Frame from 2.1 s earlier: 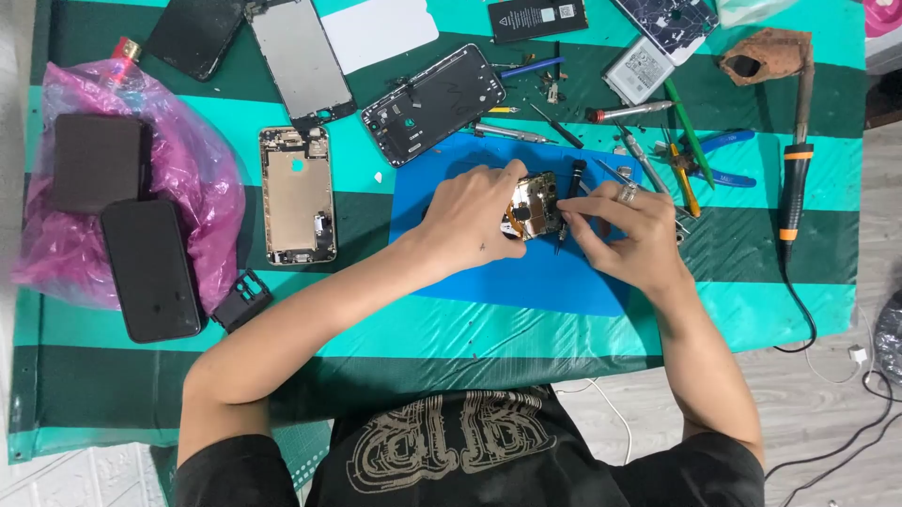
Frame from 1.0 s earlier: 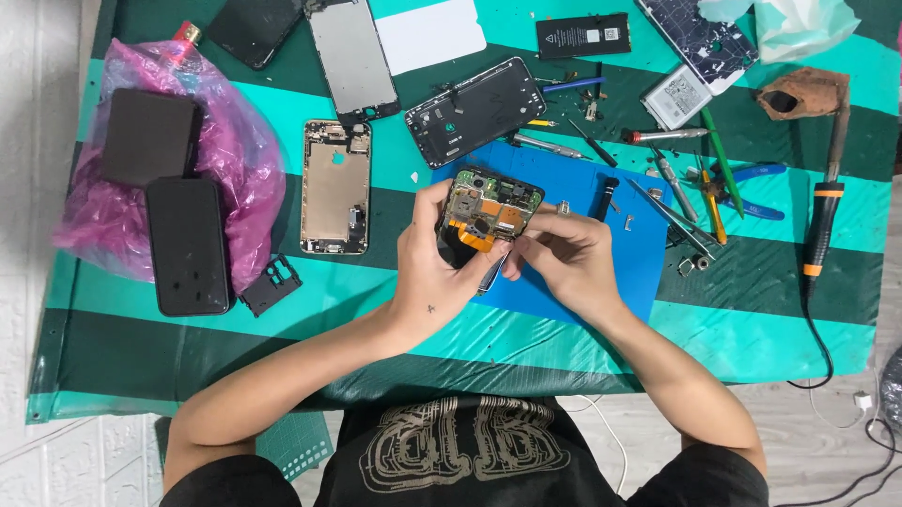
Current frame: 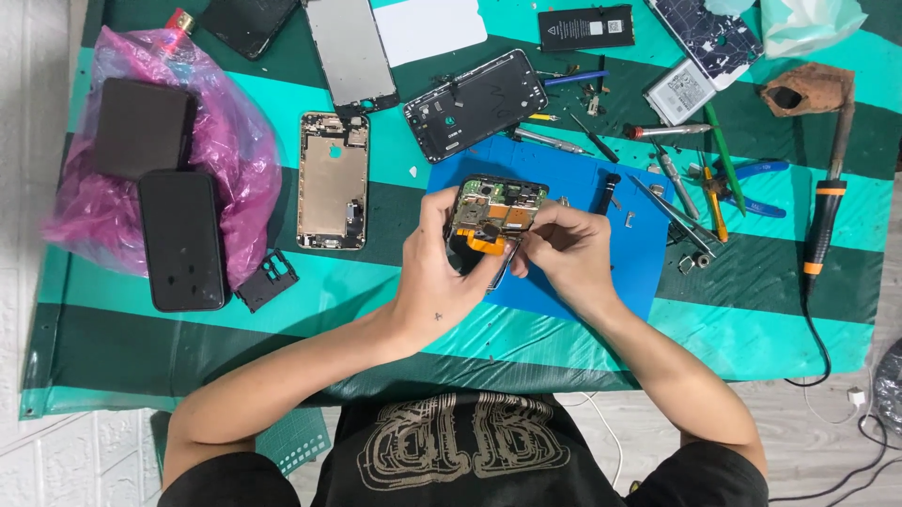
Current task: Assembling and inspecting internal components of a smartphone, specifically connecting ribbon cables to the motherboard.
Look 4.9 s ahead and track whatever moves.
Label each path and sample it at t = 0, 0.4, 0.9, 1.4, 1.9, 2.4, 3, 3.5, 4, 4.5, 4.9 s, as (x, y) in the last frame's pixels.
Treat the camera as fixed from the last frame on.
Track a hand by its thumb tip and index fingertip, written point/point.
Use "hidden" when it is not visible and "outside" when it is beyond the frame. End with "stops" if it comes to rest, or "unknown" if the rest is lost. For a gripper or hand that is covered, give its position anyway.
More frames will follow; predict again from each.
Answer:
opened smartphone with exposed motherboard: (492, 228) (492, 228) (493, 229) (498, 231) (510, 258) (520, 268) (524, 273) (522, 268) (520, 265) (522, 267) (516, 259)
left hand: (501, 249)/(471, 200) (487, 248)/(472, 201) (486, 249)/(469, 201) (488, 249)/(471, 205) (497, 262)/(486, 250) (499, 261)/(498, 268) (493, 269)/(502, 275) (491, 267)/(506, 270) (499, 261)/(500, 268) (497, 269)/(499, 270) (494, 255)/(492, 261)
right hand: (519, 236)/(519, 240) (522, 230)/(518, 235) (519, 234)/(521, 239) (521, 234)/(519, 236) (523, 252)/(519, 241) (522, 265)/(518, 242) (519, 270)/(516, 243) (520, 257)/(517, 241) stops

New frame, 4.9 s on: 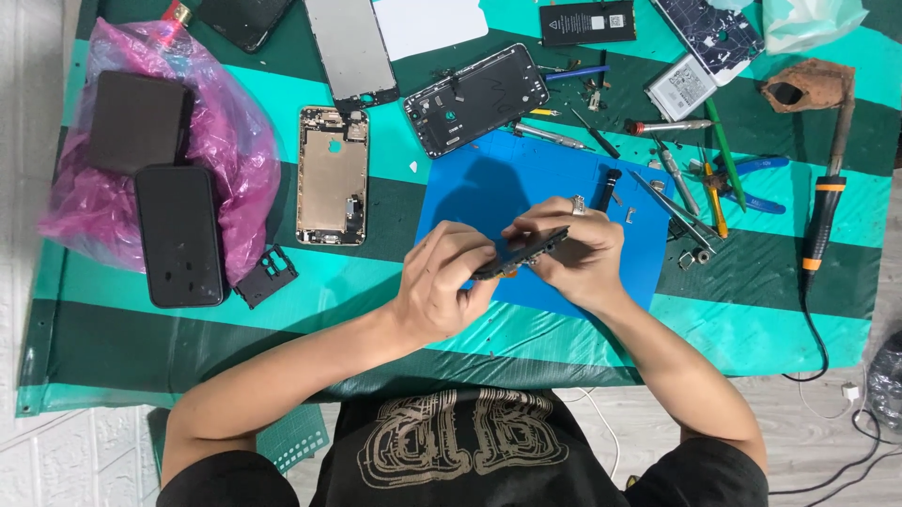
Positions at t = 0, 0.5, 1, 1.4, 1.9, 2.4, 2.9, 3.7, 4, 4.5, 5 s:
opened smartphone with exposed motherboard: (519, 255) (522, 262) (527, 270) (513, 255) (492, 264) (488, 274) (487, 277) (489, 282) (492, 282) (483, 253) (485, 226)
left hand: (496, 250)/(495, 256) (496, 256)/(495, 266) (497, 272)/(512, 276) (496, 247)/(493, 259) (501, 273)/(491, 246) (505, 279)/(498, 240) (500, 287)/(499, 238) (501, 282)/(505, 248) (498, 281)/(509, 248) (498, 255)/(487, 203) (513, 244)/(442, 145)
right hand: (517, 248)/(515, 222) (529, 254)/(518, 233) (519, 265)/(521, 238) (521, 249)/(524, 222) (509, 240)/(521, 245) (509, 250)/(514, 252) (510, 256)/(508, 257) (518, 258)/(508, 261) (517, 258)/(508, 261) (522, 243)/(527, 239) (516, 238)/(517, 224)

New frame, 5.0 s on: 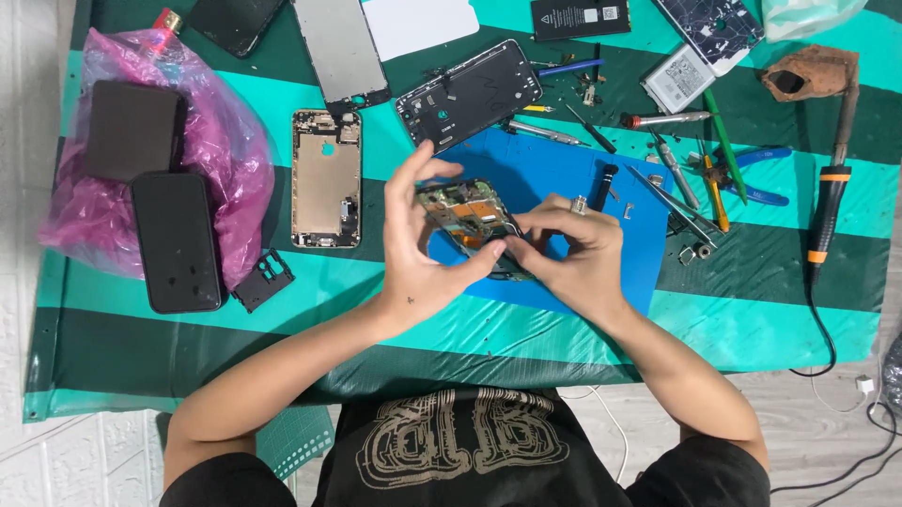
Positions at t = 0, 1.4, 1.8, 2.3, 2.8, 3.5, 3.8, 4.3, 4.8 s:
opened smartphone with exposed motherboard: (476, 225) (494, 248) (495, 250) (494, 254) (497, 260) (501, 266) (502, 267) (504, 270) (510, 272)
left hand: (505, 243)/(428, 145) (486, 238)/(492, 211) (489, 240)/(491, 213) (492, 249)/(493, 221) (494, 258)/(500, 229) (491, 261)/(505, 237) (492, 260)/(505, 242) (496, 270)/(507, 249) (497, 280)/(512, 263)
right hand: (510, 237)/(509, 223) (504, 248)/(505, 244) (503, 248)/(504, 244) (508, 247)/(507, 266) (513, 269)/(508, 277) (511, 278)/(505, 281) (507, 279)/(503, 283) (504, 283)/(509, 283) (506, 283)/(517, 285)

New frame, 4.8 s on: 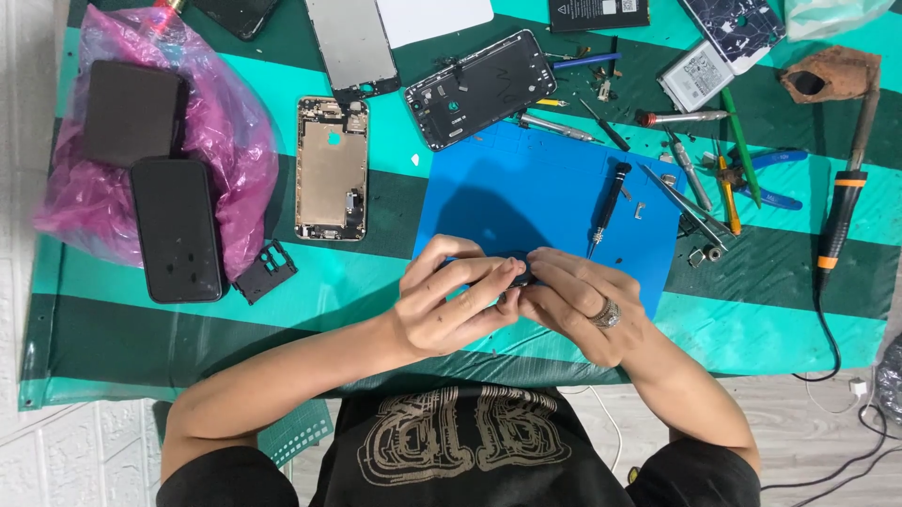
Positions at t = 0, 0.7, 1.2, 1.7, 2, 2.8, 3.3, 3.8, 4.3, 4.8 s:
opened smartphone with exposed motherboard: (523, 275) (521, 274) (516, 269) (514, 271) (514, 270) (551, 179) (555, 201) (551, 186) stops
left hand: (509, 282)/(527, 267) (511, 276)/(527, 258) (507, 263)/(519, 244) (504, 266)/(520, 253) (506, 271)/(520, 258) (550, 169)/(574, 138) (548, 196)/(576, 174) (536, 181)/(571, 149) (546, 182)/(574, 156) (540, 181)/(551, 161)
right hand: (518, 285)/(529, 288) (525, 281)/(529, 286) (521, 267)/(528, 276) (513, 272)/(520, 275) (514, 266)/(522, 269) (561, 176)/(565, 191) (553, 202)/(563, 209) (558, 188)/(560, 196) (567, 186)/(567, 199) (567, 185)/(558, 198)

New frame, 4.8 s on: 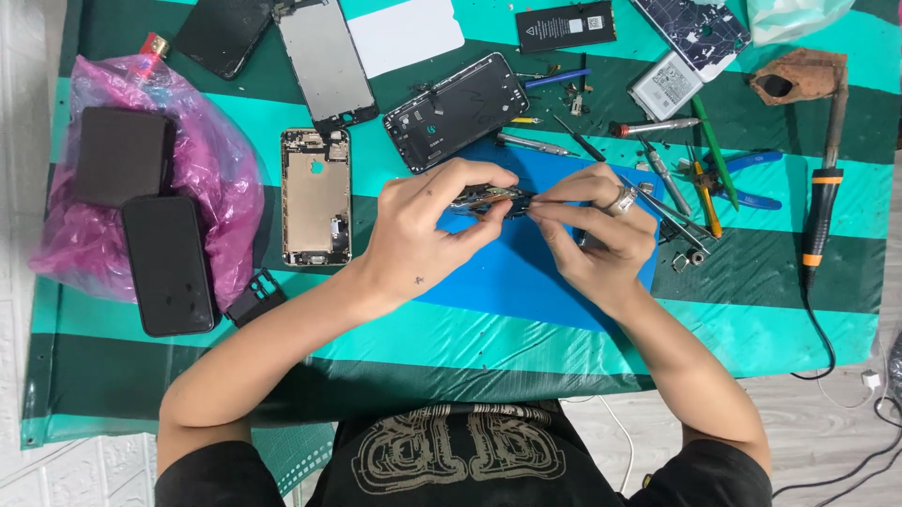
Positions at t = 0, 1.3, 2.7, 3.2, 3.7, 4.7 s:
opened smartphone with exposed motherboard: (513, 203) (511, 209) (519, 214) (517, 219) (517, 217) (496, 184)
left hand: (507, 200)/(514, 180) (501, 207)/(522, 190) (512, 216)/(525, 192) (513, 219)/(518, 203) (517, 218)/(522, 193) (457, 160)/(479, 158)
right hand: (535, 202)/(527, 215) (517, 213)/(537, 218) (521, 215)/(542, 224) (519, 217)/(538, 227) (522, 216)/(549, 220) (533, 186)/(541, 158)

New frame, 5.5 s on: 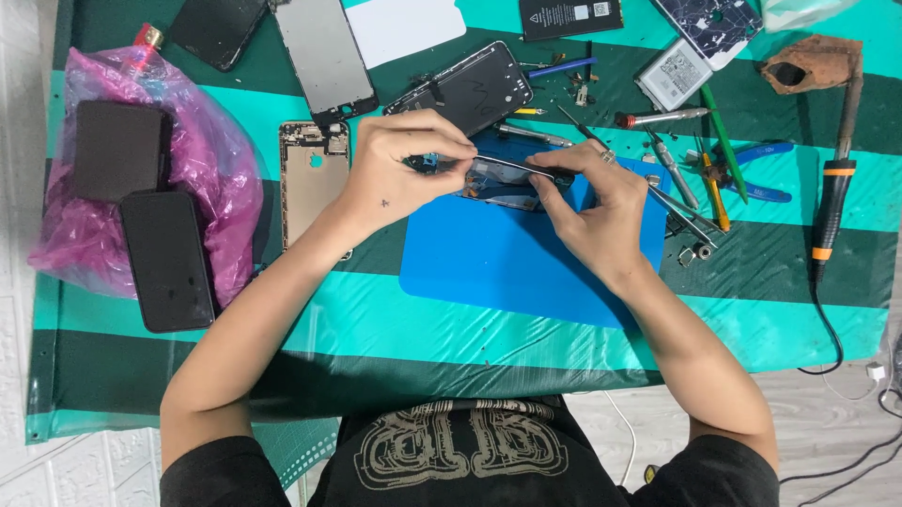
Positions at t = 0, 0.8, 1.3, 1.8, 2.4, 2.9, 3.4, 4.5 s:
left hand: (469, 151)/(480, 161) (464, 151)/(480, 160) (460, 151)/(471, 168) (472, 152)/(478, 163) (468, 154)/(480, 161) (480, 159)/(485, 165) stops
right hand: (534, 170)/(534, 154) (543, 165)/(535, 168) (529, 168)/(539, 157) (525, 170)/(533, 162) (523, 168)/(529, 161) (527, 170)/(529, 164) (505, 183)/(513, 173) (525, 177)/(520, 157)

